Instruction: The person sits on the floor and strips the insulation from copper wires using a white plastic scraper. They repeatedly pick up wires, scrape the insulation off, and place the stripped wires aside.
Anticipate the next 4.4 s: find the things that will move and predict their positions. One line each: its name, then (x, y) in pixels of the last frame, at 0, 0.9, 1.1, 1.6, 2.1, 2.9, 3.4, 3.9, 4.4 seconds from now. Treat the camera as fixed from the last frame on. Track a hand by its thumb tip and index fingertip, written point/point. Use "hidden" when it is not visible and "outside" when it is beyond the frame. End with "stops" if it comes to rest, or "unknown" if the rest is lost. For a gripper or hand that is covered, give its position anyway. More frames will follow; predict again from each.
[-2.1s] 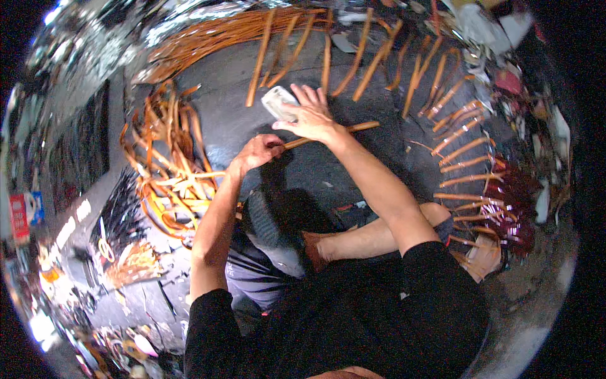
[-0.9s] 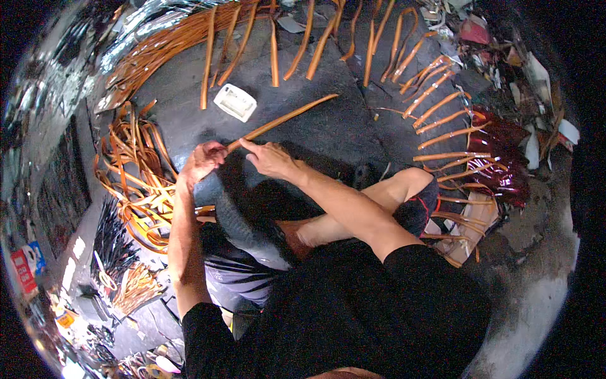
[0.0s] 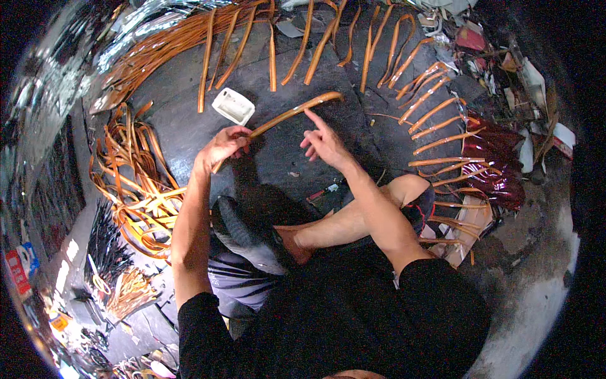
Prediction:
orange flat strip: (276, 120) (267, 127) (271, 125) (274, 126) (189, 52) (188, 59) (186, 65) stops
orange flat strip: hidden hidden hidden hidden hidden hidden hidden (131, 160) (249, 172)
left hand: (247, 141)/(251, 137) (192, 164)/(194, 156) (220, 152)/(216, 144) (231, 158)/(233, 149) outside (192, 95)/(187, 96) (143, 145)/(141, 152) (118, 164)/(120, 165) (207, 183)/(206, 185)
right hand: (307, 135)/(307, 112) (221, 177)/(200, 162) (229, 176)/(219, 166) (297, 151)/(295, 131) (298, 151)/(297, 133) (298, 149)/(296, 133) (299, 146)/(297, 129) (217, 159)/(206, 127) (295, 157)/(283, 148)

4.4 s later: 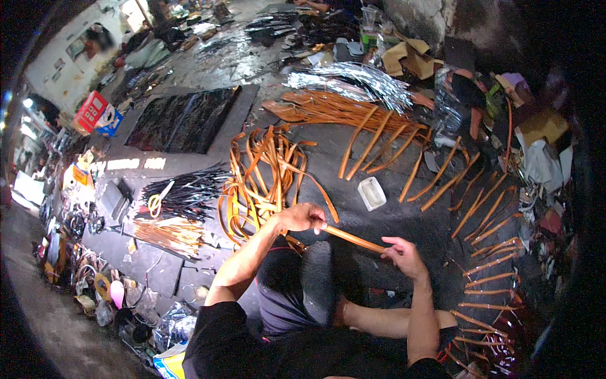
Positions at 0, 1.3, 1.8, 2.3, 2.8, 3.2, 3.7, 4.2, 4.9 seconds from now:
orange flat strip: (354, 240) (376, 226) (391, 227) (386, 224) (379, 227) (382, 225) (368, 225) (376, 225) (402, 193)
left hand: (325, 224)/(321, 226) (353, 221)/(353, 221) (356, 221)/(355, 222) (346, 221)/(346, 221) (353, 222)/(352, 223) (350, 220)/(350, 221) (301, 200)/(300, 202) (321, 214)/(322, 211) (365, 162)/(371, 160)
right hand: (388, 252)/(384, 241) (366, 206)/(375, 197) (427, 245)/(434, 232) (353, 235)/(359, 220) (390, 205)/(386, 195) (387, 244)/(395, 229) (324, 233)/(324, 212) (361, 230)/(357, 217) (406, 244)/(407, 234)

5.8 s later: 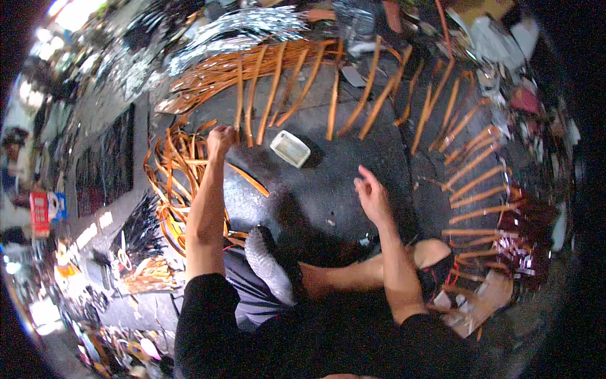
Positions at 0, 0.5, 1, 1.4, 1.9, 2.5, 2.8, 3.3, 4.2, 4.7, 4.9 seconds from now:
orange flat strip: (476, 184) (476, 184) (476, 184) (476, 184) (476, 184) (476, 184) (476, 184) (474, 168) (387, 181) (379, 203) (390, 227)
left hand: (229, 126)/(226, 132) (255, 188)/(258, 178) (319, 239)/(322, 223) (339, 207)/(341, 173) (509, 274)/(514, 184) (434, 111)/(420, 114) (384, 196)/(389, 175) (351, 205)/(354, 191) (327, 144)/(327, 141) (304, 170)/(308, 163) (371, 207)/(367, 203)
right hand: (356, 182)/(361, 167) (325, 208)/(332, 197) (372, 184)/(395, 173) (448, 193)/(396, 173) (423, 191)/(488, 163) (431, 253)/(417, 245) (464, 191)/(464, 180) (456, 183)/(453, 178) (417, 199)/(411, 197) (430, 211)/(433, 199) (372, 234)/(387, 203)

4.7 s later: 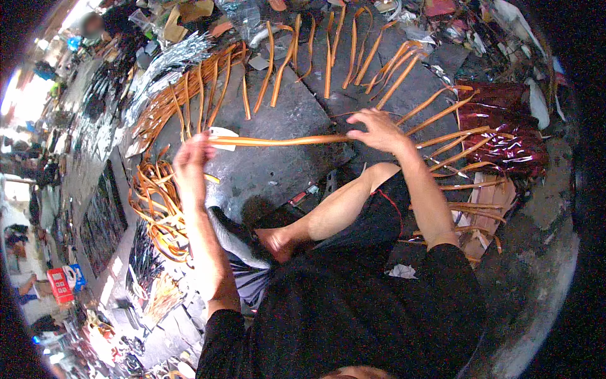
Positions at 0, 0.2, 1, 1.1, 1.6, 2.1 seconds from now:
orange flat strip: (279, 142) (279, 152) (218, 180) (213, 184) (221, 183) (239, 180)
left hand: (200, 137)/(208, 134) (254, 141)/(256, 142) (207, 178)/(210, 168) (198, 181)/(204, 171) (184, 184)/(189, 174) (163, 188)/(165, 178)
right hand: (348, 134)/(349, 124) (267, 163)/(266, 134) (219, 178)/(219, 168) (210, 183)/(211, 173) (222, 182)/(224, 172) (239, 183)/(240, 173)

